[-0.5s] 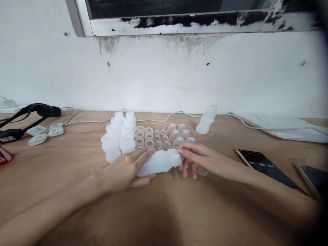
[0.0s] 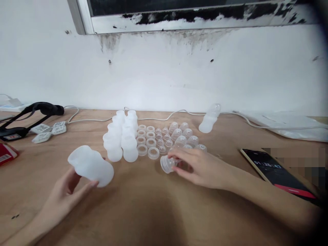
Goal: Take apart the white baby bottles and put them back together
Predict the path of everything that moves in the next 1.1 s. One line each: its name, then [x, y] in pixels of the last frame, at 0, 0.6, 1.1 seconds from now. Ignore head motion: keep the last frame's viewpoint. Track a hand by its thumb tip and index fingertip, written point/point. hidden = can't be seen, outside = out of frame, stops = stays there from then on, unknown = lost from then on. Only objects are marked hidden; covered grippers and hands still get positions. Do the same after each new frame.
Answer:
white baby bottle body: [133, 157] [108, 153] [107, 154]
translucent screw ring: [166, 164] [159, 170] [155, 170]
clear bottle nipple: [173, 163] [162, 168] [158, 167]
right hand: [177, 165]/[171, 160] [161, 171]/[161, 168] [161, 167]/[158, 165]

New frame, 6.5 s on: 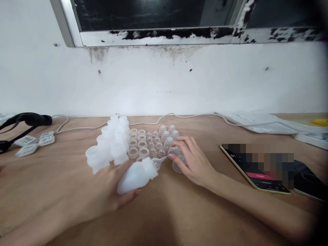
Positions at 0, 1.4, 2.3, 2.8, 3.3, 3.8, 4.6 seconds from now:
white baby bottle body: [134, 177] [115, 176] [111, 161] stops
translucent screw ring: [144, 152] [144, 152] [144, 152] [144, 152] [144, 152] [144, 152] [143, 166]
translucent screw ring: [150, 168] [163, 178] [159, 185] [156, 184] [138, 181] [136, 176] [133, 167]
clear bottle nipple: [159, 163] [166, 176] [159, 181] [157, 180] [164, 161] hidden hidden
left hand: [135, 187]/[136, 170] [116, 185]/[113, 163] [128, 187]/[130, 183] [148, 192]/[145, 177] [127, 184]/[131, 183] [125, 174]/[129, 176] [119, 142]/[121, 140]
right hand: [171, 155]/[171, 147] [169, 179]/[160, 175] [160, 186]/[161, 181] [157, 182]/[158, 180] [164, 163]/[164, 158] [152, 161]/[155, 155] [134, 159]/[134, 156]

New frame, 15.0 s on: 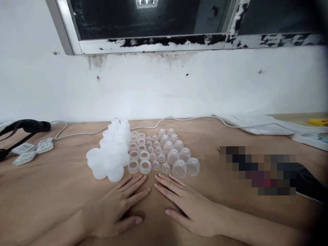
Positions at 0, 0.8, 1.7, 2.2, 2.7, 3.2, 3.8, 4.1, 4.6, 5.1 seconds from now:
translucent screw ring: [145, 167] [145, 166] [144, 166] [148, 174] [149, 184] [146, 173] [147, 174] [145, 172] [153, 175] [153, 174]
clear bottle nipple: [166, 167] hidden [162, 185] [160, 191] [164, 190] [165, 173] [159, 172] [154, 171] [154, 175] [153, 175]
left hand: [139, 219]/[150, 187] [145, 179]/[148, 170] [145, 173]/[143, 160] [147, 187]/[149, 172] [148, 193]/[150, 180] [147, 182]/[147, 166] [150, 183]/[149, 166] [148, 179]/[148, 163] [154, 183]/[157, 165] [148, 175]/[149, 171]
right hand: [167, 213]/[154, 185] [165, 166]/[164, 157] [157, 195]/[152, 181] [162, 202]/[155, 191] [168, 196]/[160, 189] [165, 177]/[161, 170] [157, 175]/[158, 169] [159, 172]/[151, 165] [155, 171]/[151, 161] [154, 175]/[149, 168]

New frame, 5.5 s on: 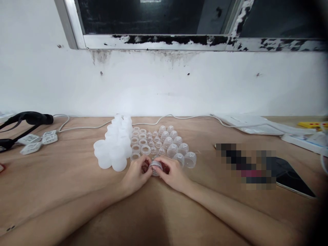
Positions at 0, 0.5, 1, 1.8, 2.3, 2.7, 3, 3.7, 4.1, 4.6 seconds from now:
translucent screw ring: [156, 167] [156, 167] [156, 168] [153, 166] [154, 167] [155, 168] [155, 166] [155, 165] [154, 166] [161, 155]
clear bottle nipple: [156, 169] [156, 168] [156, 170] [153, 167] [154, 168] [155, 170] [155, 168] [155, 167] [155, 168] [158, 159]
left hand: [152, 168]/[152, 167] [152, 167]/[151, 166] [151, 170]/[151, 169] [150, 166]/[148, 165] [153, 163]/[152, 165] [153, 165]/[150, 165] [153, 163]/[151, 164] [153, 164]/[150, 165] [152, 164]/[149, 165] [126, 159]/[119, 139]
right hand: [155, 167]/[153, 166] [155, 163]/[152, 163] [158, 168]/[155, 169] [156, 163]/[150, 161] [155, 164]/[149, 161] [156, 164]/[150, 163] [156, 165]/[151, 163] [156, 167]/[149, 161] [156, 164]/[149, 159] [162, 155]/[157, 148]

